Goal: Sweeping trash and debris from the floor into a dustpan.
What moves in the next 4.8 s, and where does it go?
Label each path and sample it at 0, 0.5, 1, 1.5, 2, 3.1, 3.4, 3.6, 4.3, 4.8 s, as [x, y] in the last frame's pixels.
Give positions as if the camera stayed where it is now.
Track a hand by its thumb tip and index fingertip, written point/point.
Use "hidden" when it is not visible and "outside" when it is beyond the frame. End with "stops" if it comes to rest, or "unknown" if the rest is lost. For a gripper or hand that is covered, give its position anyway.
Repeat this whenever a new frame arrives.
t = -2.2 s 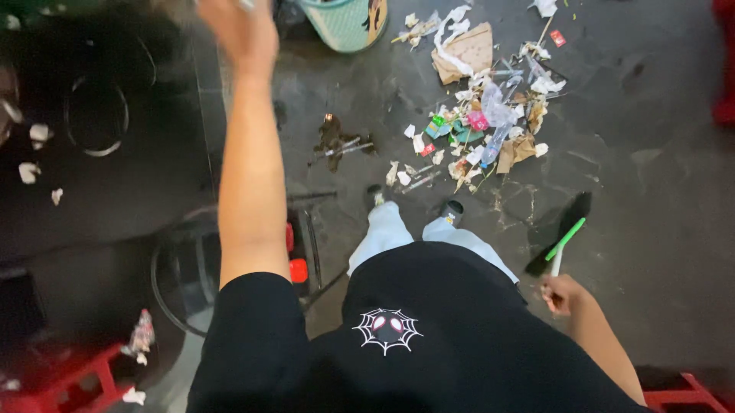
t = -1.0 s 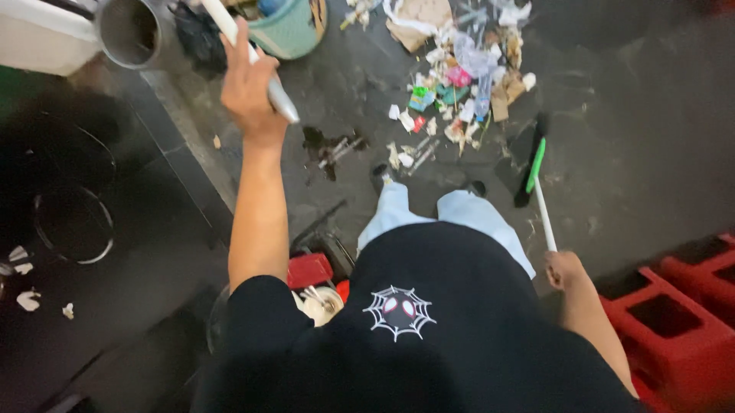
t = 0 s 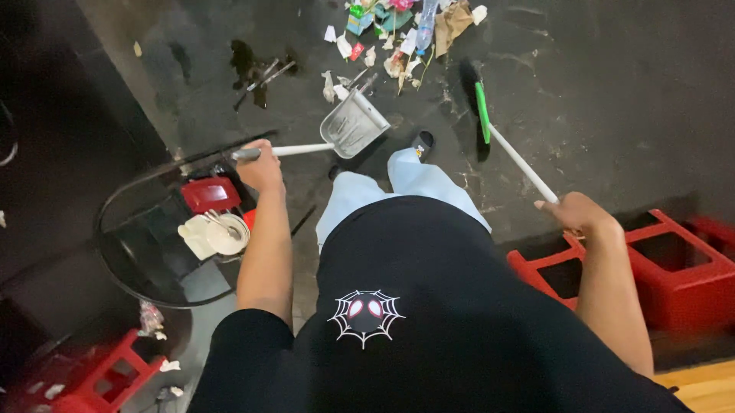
green broom with white handle: [490, 128] [381, 130] [364, 145] [375, 154] [364, 165] [403, 198] [370, 207] [382, 211] [338, 242] [404, 215]
gray long-handled dustpan: [353, 126] [302, 159] [290, 169] [290, 179] [290, 183] [304, 202] [318, 204] [319, 207] [311, 222] [302, 229]
white paper scrap: [341, 92] [341, 92] [316, 115] [291, 149] [278, 188] hidden hidden hidden hidden hidden
clear plastic straw: [365, 84] [365, 84] [343, 120] [354, 193] [354, 193] [354, 193] [354, 193] [354, 193] hidden hidden
left hand: [265, 140]/[264, 141] [280, 181]/[276, 185] [279, 185]/[276, 191] [290, 193]/[285, 199] [292, 202]/[286, 206] [296, 217]/[290, 209] [309, 225]/[303, 216] [310, 229]/[304, 221] [298, 240]/[293, 233] [284, 248]/[281, 241]
right hand: [536, 204]/[556, 222] [479, 197]/[488, 196] [434, 218]/[439, 213] [429, 245]/[437, 237] [440, 243]/[444, 233] [439, 273]/[448, 266] [436, 273]/[437, 266] [450, 291]/[453, 283] [425, 302]/[425, 291] [428, 296]/[435, 291]

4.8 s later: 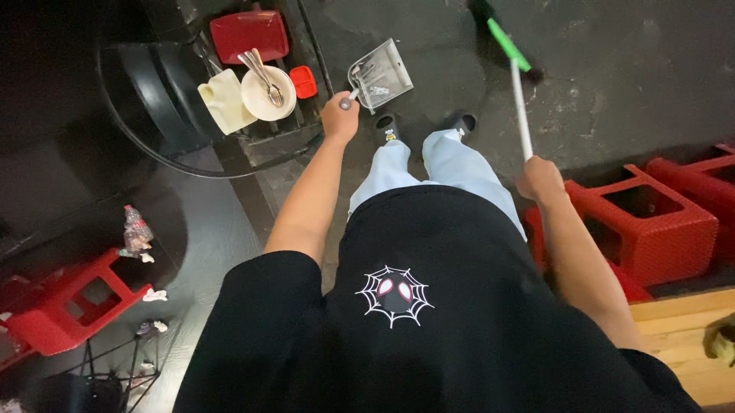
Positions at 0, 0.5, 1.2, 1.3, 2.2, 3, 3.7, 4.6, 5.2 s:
green broom with white handle: [514, 67] [462, 86] [460, 99] [472, 93] [554, 72] [561, 60] outside [474, 67] [508, 64]
gray long-handled dustpan: [380, 76] [376, 76] [397, 76] [401, 73] [461, 59] [456, 58] [420, 76] [381, 82] [384, 83]
crumpled white tissue: hidden hidden hidden hidden hidden outside outside outside [376, 102]
left hand: [354, 100]/[348, 93] [352, 97]/[346, 93] [370, 98]/[363, 97] [370, 97]/[363, 95] [429, 88]/[424, 83] [419, 95]/[412, 92] [385, 111]/[382, 111] [379, 107]/[373, 104] [368, 108]/[364, 102]
right hand: [528, 174]/[533, 171] [545, 177]/[545, 168] [551, 174]/[549, 165] [576, 171]/[574, 157] [607, 154]/[604, 147] [627, 141]/[621, 136] [572, 78]/[569, 71] [524, 160]/[527, 147] [571, 176]/[581, 167]

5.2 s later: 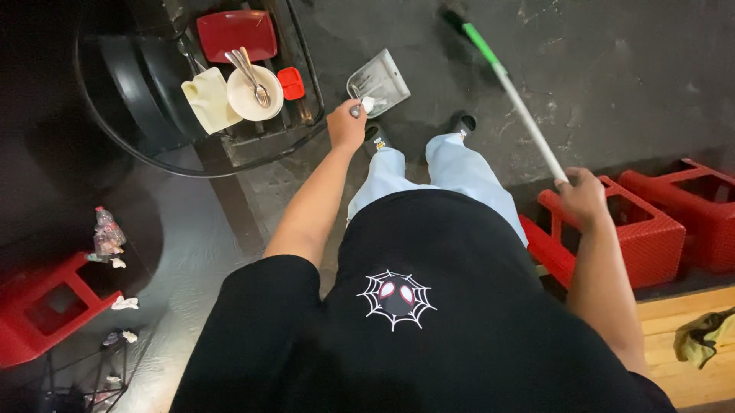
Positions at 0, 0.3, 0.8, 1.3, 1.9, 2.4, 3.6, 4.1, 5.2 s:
green broom with white handle: [500, 71] [535, 77] [496, 85] outside outside outside outside outside outside
gray long-handled dustpan: [379, 83] [389, 85] [429, 78] [566, 13] outside outside outside outside outside
crumpled white tissue: [367, 104] [373, 105] [395, 103] [489, 51] outside outside outside hidden outside
left hand: [363, 107]/[359, 101] [375, 106]/[370, 100] [392, 92]/[389, 86] [508, 29]/[506, 22] outside outside outside outside outside
right hand: [558, 181]/[567, 172] [541, 165]/[549, 163] [599, 184]/[599, 174] outside outside outside outside outside outside

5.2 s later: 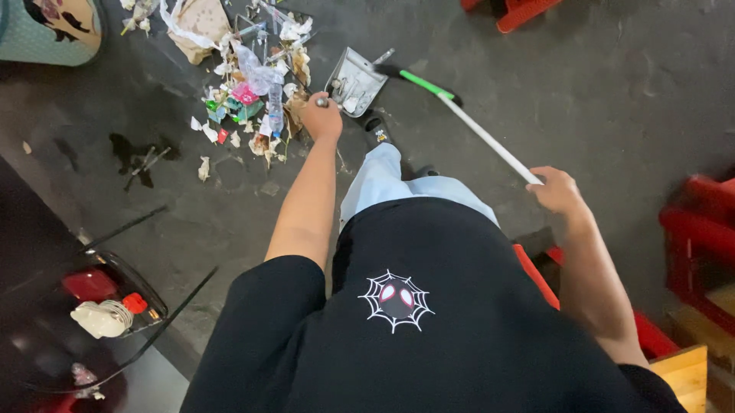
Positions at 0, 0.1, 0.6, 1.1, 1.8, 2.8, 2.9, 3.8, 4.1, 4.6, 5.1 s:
green broom with white handle: [444, 99] [462, 86] [446, 77] [415, 71] [442, 54] [413, 45] [405, 59] [388, 133] [400, 181] [402, 151] [412, 184]
gray long-handled dustpan: [356, 83] [354, 80] [333, 94] [335, 95] [346, 126] [400, 169] [389, 172] [356, 215] [351, 228] [354, 236] [356, 232]
crumpled white tissue: [350, 103] [347, 103] [327, 116] [329, 118] [349, 149] [408, 187] [399, 188] [368, 227] [363, 239] [364, 249] [367, 245]
clear plastic straw: [382, 57] [355, 63] [355, 63] [355, 63] [355, 63] hidden hidden [339, 243] [338, 265] hidden hidden
left hand: [330, 100]/[327, 97] [322, 93]/[319, 89] [310, 114]/[306, 111] [303, 113]/[299, 110] [313, 168]/[311, 168] [372, 223]/[367, 223] [374, 225]/[369, 226] [360, 242]/[354, 243] [360, 250]/[353, 251] [364, 263]/[357, 262] [365, 260]/[358, 259]
right hand: [530, 188]/[532, 173] [535, 181]/[541, 167] [493, 164]/[498, 152] [531, 154]/[531, 138] [507, 124]/[510, 116] [517, 81]/[508, 69] [515, 81]/[504, 71] [508, 153]/[504, 141] [512, 165]/[496, 156] [520, 156]/[521, 147] [537, 165]/[531, 155]

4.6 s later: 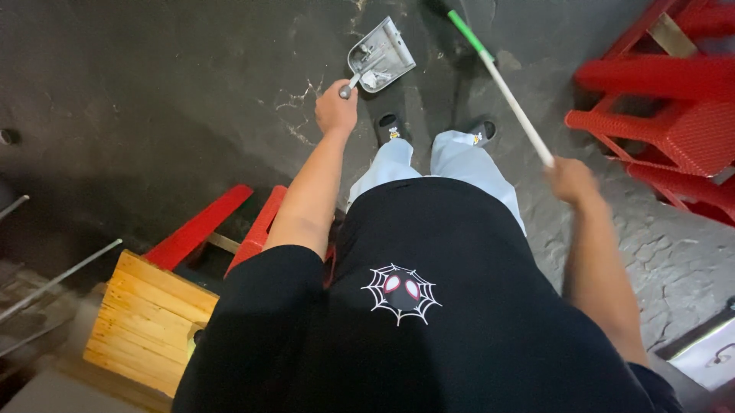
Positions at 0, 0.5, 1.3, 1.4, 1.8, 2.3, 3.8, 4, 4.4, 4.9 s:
green broom with white handle: [487, 61] [455, 96] [452, 112] [452, 112] [531, 129] [576, 233] [601, 239] [613, 246] [570, 222] [614, 232]
gray long-handled dustpan: [380, 55] [384, 57] [398, 66] [402, 67] [438, 83] [507, 132] [573, 195] [570, 191] [565, 188] [561, 181]
crumpled white tissue: [370, 79] [373, 81] [388, 89] [389, 89] [418, 98] [484, 139] [553, 198] [551, 195] [546, 191] [542, 185]
left hand: [354, 90]/[347, 82] [355, 89]/[349, 82] [369, 88]/[365, 81] [369, 86]/[365, 79] [395, 100]/[393, 93] [479, 145]/[469, 134] [568, 168]/[546, 163] [556, 187]/[536, 182] [541, 183]/[533, 170] [534, 178]/[531, 165]
right hand: [546, 170]/[549, 168] [550, 187]/[549, 179] [514, 210]/[520, 206] [522, 210]/[524, 205] [538, 256]/[539, 257] [544, 302]/[539, 304] [585, 333]/[581, 329] [569, 310]/[567, 310] [564, 306]/[561, 304] [571, 299]/[577, 294]

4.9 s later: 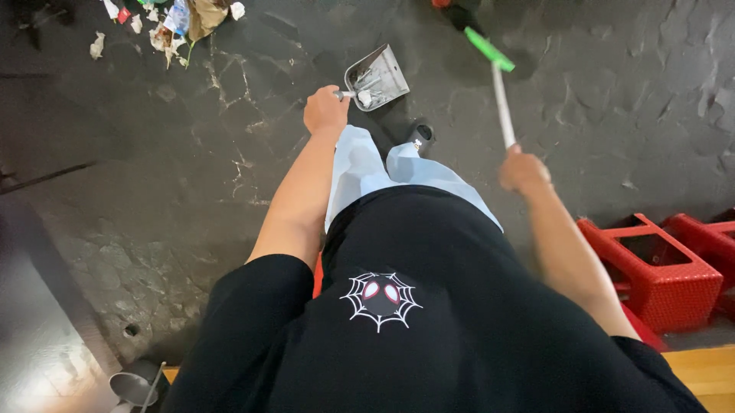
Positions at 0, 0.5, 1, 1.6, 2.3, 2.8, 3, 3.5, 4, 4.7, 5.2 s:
green broom with white handle: [496, 69] [406, 83] [423, 21] [350, 18] [332, 18] outside outside outside outside outside outside
gray long-handled dustpan: [377, 79] [360, 72] [298, 41] [267, 13] [277, 6] outside outside outside outside outside outside
crumpled white tissue: [364, 98] [348, 92] [290, 66] [281, 47] [272, 24] outside outside outside outside outside hidden
left hand: [347, 99]/[338, 92] [342, 99]/[337, 89] [276, 65]/[272, 59] [252, 37]/[249, 29] [244, 38]/[239, 33] [204, 2]/[194, 1] outside outside outside outside outside
right hand: [515, 166]/[525, 155] [516, 174]/[518, 158] [459, 105]/[466, 103] [440, 118]/[449, 104] [443, 67]/[445, 60] outside outside outside outside outside outside

